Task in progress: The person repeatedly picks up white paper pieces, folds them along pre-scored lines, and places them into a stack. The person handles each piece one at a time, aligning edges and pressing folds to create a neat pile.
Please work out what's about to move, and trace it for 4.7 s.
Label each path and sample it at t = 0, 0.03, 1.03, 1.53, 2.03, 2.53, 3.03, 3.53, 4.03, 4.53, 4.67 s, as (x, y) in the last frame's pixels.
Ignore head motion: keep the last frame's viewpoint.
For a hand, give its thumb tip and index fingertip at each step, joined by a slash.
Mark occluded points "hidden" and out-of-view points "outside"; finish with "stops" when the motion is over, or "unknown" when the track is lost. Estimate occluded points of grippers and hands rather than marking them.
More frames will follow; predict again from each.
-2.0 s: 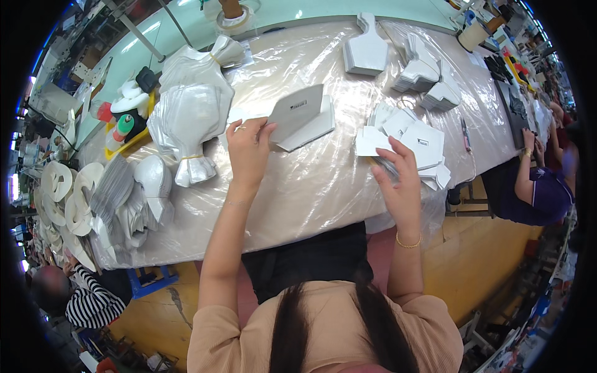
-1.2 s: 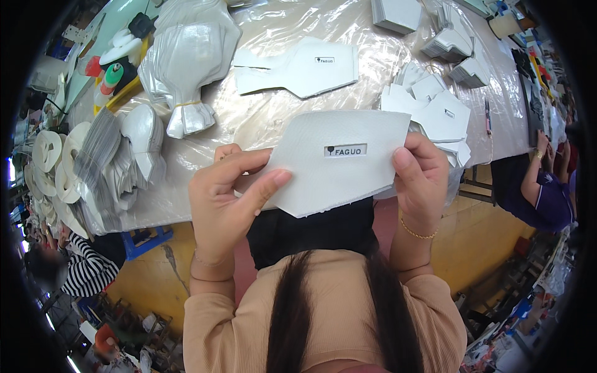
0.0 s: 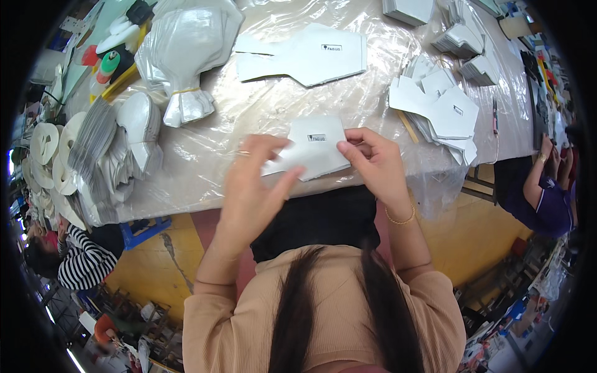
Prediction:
white FAGUO logo piece: (312, 149) (311, 149) (306, 143) (299, 145) (311, 149) (309, 138) (315, 148) (317, 143) (317, 142) (316, 144) (316, 146)
left hand: (293, 163)/(282, 132) (307, 173)/(300, 143) (335, 181)/(337, 152) (306, 176)/(307, 167) (307, 161)/(306, 161) (331, 162)/(322, 165) (313, 153)/(307, 157) (327, 152)/(312, 159) (328, 153)/(314, 159) (318, 153)/(312, 157) (310, 155)/(308, 158)
right hand: (341, 145)/(340, 139) (339, 145)/(338, 138) (344, 157)/(346, 157) (311, 172)/(315, 169) (339, 151)/(340, 153) (332, 154)/(337, 153) (341, 139)/(348, 143) (341, 146)/(353, 116) (331, 146)/(336, 111) (333, 139)/(331, 109) (332, 139)/(331, 110)

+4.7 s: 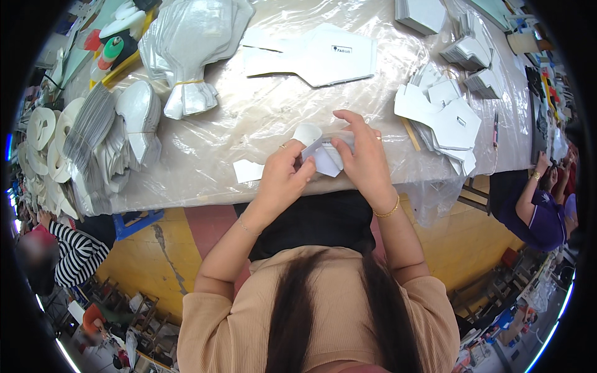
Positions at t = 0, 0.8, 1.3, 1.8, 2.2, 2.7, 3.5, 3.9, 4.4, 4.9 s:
left hand: (312, 156)/(309, 159) (304, 172)/(299, 170) (310, 189)/(313, 153) (319, 190)/(315, 150) (323, 188)/(317, 149) (327, 188)/(327, 152) (332, 186)/(332, 150) stops
right hand: (335, 141)/(336, 112) (343, 140)/(350, 124) (344, 141)/(350, 135) (345, 146)/(352, 134) (343, 145)/(352, 134) (345, 145)/(352, 136) (345, 144)/(350, 136) (342, 140)/(357, 116) (338, 124)/(352, 111) (331, 121)/(343, 101)

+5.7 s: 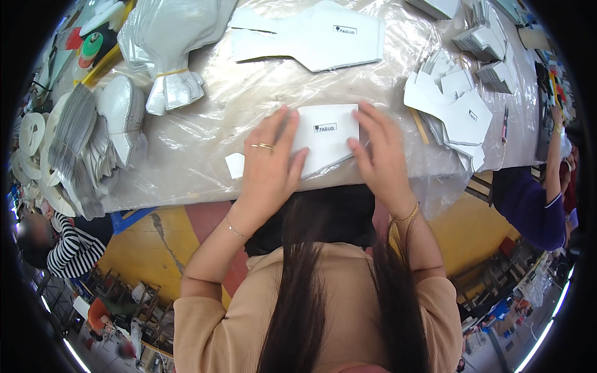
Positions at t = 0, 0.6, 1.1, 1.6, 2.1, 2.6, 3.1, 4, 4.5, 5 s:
white FAGUO logo piece: (320, 140) (324, 153) (327, 190) (342, 189) (342, 184) (341, 180) (345, 180) (463, 116) stops
white FAGUO logo piece: (326, 37) (326, 37) (326, 37) (326, 37) (326, 37) (326, 37) (326, 37) (331, 39) (342, 101) (310, 120)
left hand: (304, 152)/(295, 113) (304, 144)/(297, 118) (314, 162)/(285, 104) (325, 185)/(294, 94) (328, 187)/(303, 97) (327, 177)/(297, 112) (334, 183)/(297, 109) (328, 69)/(312, 23) (317, 141)/(305, 84) (348, 173)/(354, 130)
right hand: (349, 144)/(356, 112) (363, 117)/(362, 92) (378, 143)/(378, 82) (399, 156)/(407, 89) (367, 185)/(388, 94) (367, 175)/(384, 95) (371, 177)/(389, 97) (484, 138)/(509, 129) (387, 110)/(383, 94) (359, 137)/(354, 130)

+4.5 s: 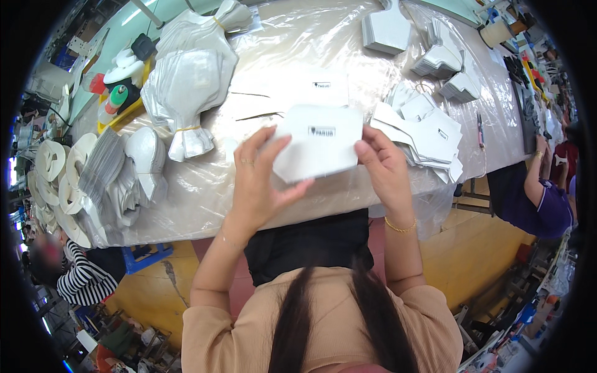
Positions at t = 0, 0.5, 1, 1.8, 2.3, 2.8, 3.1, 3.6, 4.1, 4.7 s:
white FAGUO logo piece: (315, 144) (293, 161) (297, 167) (292, 180) (294, 180) (295, 186) (293, 183) (294, 181) (309, 173) (305, 178)
left hand: (303, 179)/(286, 134) (331, 202)/(327, 164) (330, 203)/(334, 172) (295, 202)/(297, 189) (292, 197)/(295, 188) (291, 198)/(292, 189) (295, 198)/(295, 194) (281, 184)/(280, 187) (314, 186)/(310, 189) (299, 193)/(293, 191)
right hand: (354, 145)/(351, 133) (333, 169)/(330, 165) (338, 176)/(340, 179) (299, 195)/(304, 195) (297, 194)/(303, 194) (301, 198)/(304, 196) (302, 199)/(306, 194) (320, 180)/(317, 182) (321, 189)/(329, 184) (335, 177)/(349, 182)

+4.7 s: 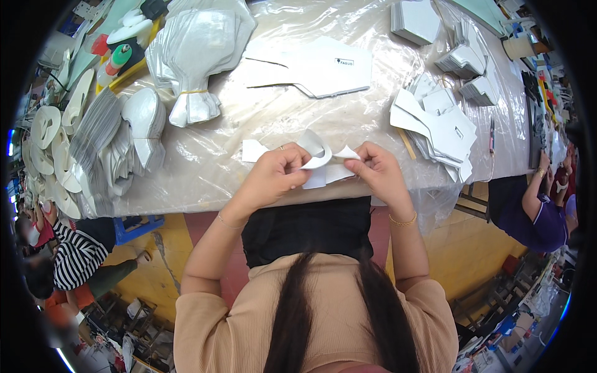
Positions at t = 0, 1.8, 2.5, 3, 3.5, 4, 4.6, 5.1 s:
white FAGUO logo piece: (317, 157) (334, 162) (339, 163) (340, 165) (340, 163) (343, 164) (337, 156) (340, 163)
left hand: (308, 171)/(301, 169) (317, 186)/(322, 166) (321, 186)/(329, 162) (320, 189)/(334, 161) (321, 191)/(341, 162) (323, 191)/(340, 161) stops
right hand: (346, 159)/(360, 166) (347, 152)/(366, 159) (352, 157)/(364, 155) (354, 157)/(365, 152) (354, 156)/(367, 150) (360, 154)/(370, 150) (345, 163)/(351, 133) (338, 179)/(357, 137)

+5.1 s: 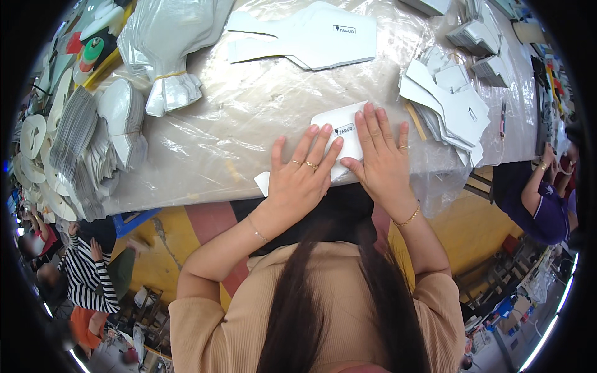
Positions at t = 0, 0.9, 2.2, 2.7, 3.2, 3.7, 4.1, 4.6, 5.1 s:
white FAGUO logo piece: (341, 143) (341, 134) (476, 117) (457, 114) (375, 84) (343, 102) (355, 84) (337, 90) (340, 80)
white FAGUO logo piece: (326, 37) (326, 37) (315, 33) (313, 28) (293, 95) stops
left hand: (323, 171)/(337, 140) (335, 163)/(337, 128) (293, 49)/(276, 37) (278, 43)/(263, 44) (391, 216)/(377, 91) (332, 161)/(325, 99) (350, 169)/(336, 125) (326, 126)/(326, 127) (342, 143)/(338, 139)
right hand: (340, 161)/(360, 113) (337, 162)/(348, 118) (504, 149)/(509, 138) (485, 129)/(488, 130) (393, 143)/(408, 128) (389, 174)/(406, 165) (375, 165)/(380, 145) (361, 158)/(365, 142) (370, 152)/(376, 131)

